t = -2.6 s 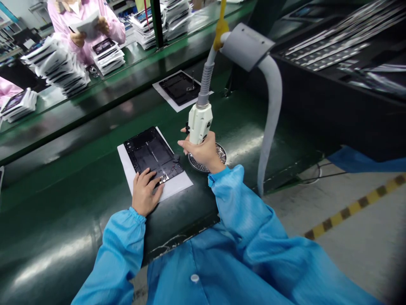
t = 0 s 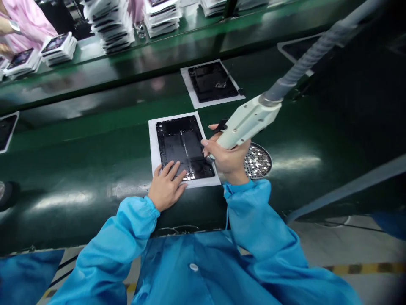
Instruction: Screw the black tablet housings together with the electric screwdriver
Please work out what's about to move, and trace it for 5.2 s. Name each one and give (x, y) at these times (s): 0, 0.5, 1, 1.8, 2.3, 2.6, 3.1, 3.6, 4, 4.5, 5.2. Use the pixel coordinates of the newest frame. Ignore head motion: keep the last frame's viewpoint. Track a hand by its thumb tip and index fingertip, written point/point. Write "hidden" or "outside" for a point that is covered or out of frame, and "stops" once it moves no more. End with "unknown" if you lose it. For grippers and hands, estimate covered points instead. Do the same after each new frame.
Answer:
white electric screwdriver: (247, 123) (247, 121) (218, 130) (205, 134) (198, 139) (186, 135) (183, 136) (236, 121) (287, 112) (283, 110) (270, 111)
black tablet housing on white sheet: (184, 148) (186, 150) (152, 124) (125, 96) (144, 80) stops
black tablet housing on white sheet: (211, 81) (211, 81) (211, 81) (211, 81) (211, 81) (213, 64) (205, 65) (197, 113) (201, 143) (196, 149) (196, 149)
left hand: (187, 184)/(187, 172) (159, 167)/(151, 175) (123, 136)/(116, 136) (132, 120)/(129, 121) unknown
right hand: (200, 139)/(209, 131) (206, 137)/(216, 147) (198, 141)/(205, 146) (192, 142)/(193, 143) (187, 149)/(191, 145) (181, 152)/(183, 140) (181, 153)/(181, 136) (220, 135)/(220, 133) (246, 126)/(251, 127) (242, 122)/(246, 114) (234, 123)/(238, 120)

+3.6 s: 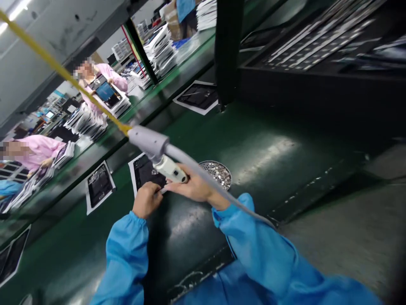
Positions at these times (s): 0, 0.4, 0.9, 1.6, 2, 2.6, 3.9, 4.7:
white electric screwdriver: (171, 169) (196, 151) (198, 146) (194, 149) (199, 148) (203, 145) (174, 177) (187, 164)
black tablet housing on white sheet: (148, 173) (166, 189) (165, 182) stops
left hand: (158, 193)/(162, 192) (181, 217)/(183, 217) (174, 206)/(178, 204) (171, 189)/(170, 190) (167, 191)/(166, 192) (180, 215)/(179, 216) (179, 212)/(184, 205) (179, 212)/(183, 205)
right hand: (165, 186)/(167, 182) (179, 170)/(187, 165) (181, 164)/(182, 156) (178, 166)/(182, 160) (181, 165)/(184, 159) (181, 166)/(184, 161) (159, 195)/(160, 189) (168, 185)/(169, 179)

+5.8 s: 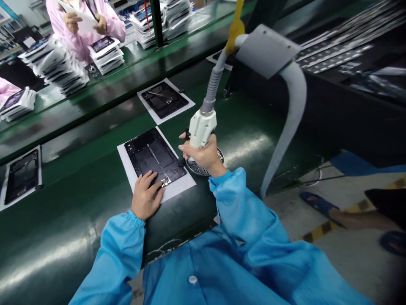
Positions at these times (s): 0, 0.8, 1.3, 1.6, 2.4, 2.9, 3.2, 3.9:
white electric screwdriver: (202, 128) (186, 139) (168, 158) (168, 161) (189, 139) (186, 137) (185, 138) (173, 150)
black tablet housing on white sheet: (155, 158) (155, 158) (155, 158) (155, 158) (155, 166) (159, 169) (160, 169) (93, 135)
left hand: (162, 189)/(163, 183) (164, 187)/(163, 180) (166, 188)/(166, 181) (167, 188)/(166, 180) (150, 196)/(151, 187) (122, 193)/(121, 192) (140, 188)/(133, 196) (73, 153)/(69, 156)
right hand: (177, 146)/(182, 141) (161, 159)/(161, 152) (149, 176)/(153, 175) (148, 178)/(151, 174) (168, 156)/(172, 156) (168, 155)/(176, 157) (168, 156)/(176, 159) (162, 160)/(163, 156)

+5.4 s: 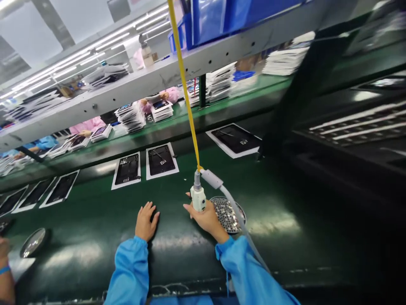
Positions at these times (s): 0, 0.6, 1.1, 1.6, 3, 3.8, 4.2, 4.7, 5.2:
white electric screwdriver: (198, 198) (202, 203) (203, 200) hidden (233, 182) (240, 185) (239, 185) (241, 186) (203, 193)
black tablet housing on white sheet: (161, 159) (161, 159) (153, 158) (156, 164) (175, 194) stops
left hand: (157, 214)/(156, 207) (156, 213)/(158, 211) (155, 176)/(157, 174) (159, 181)/(163, 180) (181, 207)/(180, 208) (180, 225)/(180, 226) (181, 227)/(181, 228) (180, 232)/(180, 230) (182, 222)/(185, 220)
right hand: (184, 204)/(185, 198) (189, 209)/(190, 207) (191, 205)/(190, 199) unknown

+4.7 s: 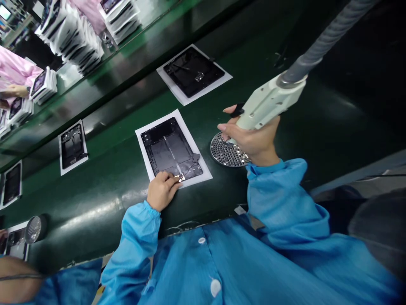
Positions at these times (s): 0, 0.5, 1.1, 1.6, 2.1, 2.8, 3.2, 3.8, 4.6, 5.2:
white electric screwdriver: (269, 103) (210, 131) (194, 145) (221, 123) (257, 99) (237, 108) (253, 103) (189, 145) (190, 153) (190, 151)
left hand: (180, 181)/(180, 179) (181, 170)/(184, 167) (182, 171)/(185, 167) (182, 170)/(184, 164) (183, 176)/(183, 170) (181, 177)/(181, 172) (181, 174)/(179, 167) (182, 173)/(183, 167) stops
right hand: (216, 125)/(225, 114) (175, 149)/(180, 140) (169, 160)/(170, 151) (183, 143)/(187, 131) (211, 122)/(218, 111) (203, 127)/(207, 120) (204, 127)/(209, 116) (163, 162)/(167, 154) (167, 168)/(169, 159) (167, 167)/(167, 155)

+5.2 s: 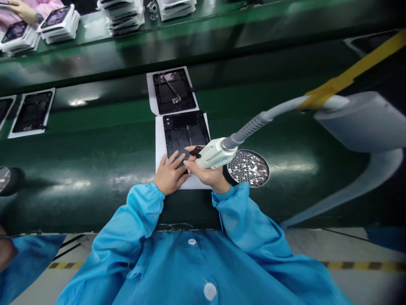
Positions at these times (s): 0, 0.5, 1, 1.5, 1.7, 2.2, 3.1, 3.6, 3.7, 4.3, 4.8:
white electric screwdriver: (216, 153) (262, 145) (249, 147) (217, 147) (217, 146) (213, 148) (242, 138) (305, 128) (297, 124) (284, 122) (281, 122)
black tablet housing on white sheet: (186, 137) (186, 137) (188, 149) (126, 73) (132, 66) stops
black tablet housing on white sheet: (173, 91) (173, 91) (173, 91) (173, 91) (173, 91) (158, 84) (185, 136) (186, 145) stops
left hand: (189, 175)/(191, 166) (174, 180)/(173, 173) (154, 166)/(147, 175) (81, 99)/(74, 101) (77, 96)/(68, 93) (148, 119)/(151, 117) (184, 168)/(187, 168) (196, 162)/(196, 162) (196, 155)/(193, 152) (184, 152)/(183, 153) (180, 154)/(180, 154)
right hand: (184, 161)/(187, 150) (214, 149)/(220, 138) (212, 149)/(216, 142) (204, 148)/(202, 148) (205, 147)/(203, 151) (204, 148)/(200, 149) (219, 141)/(223, 143) (257, 129)/(262, 124) (254, 128)/(259, 124) (248, 126)/(249, 123) (247, 127)/(249, 125)

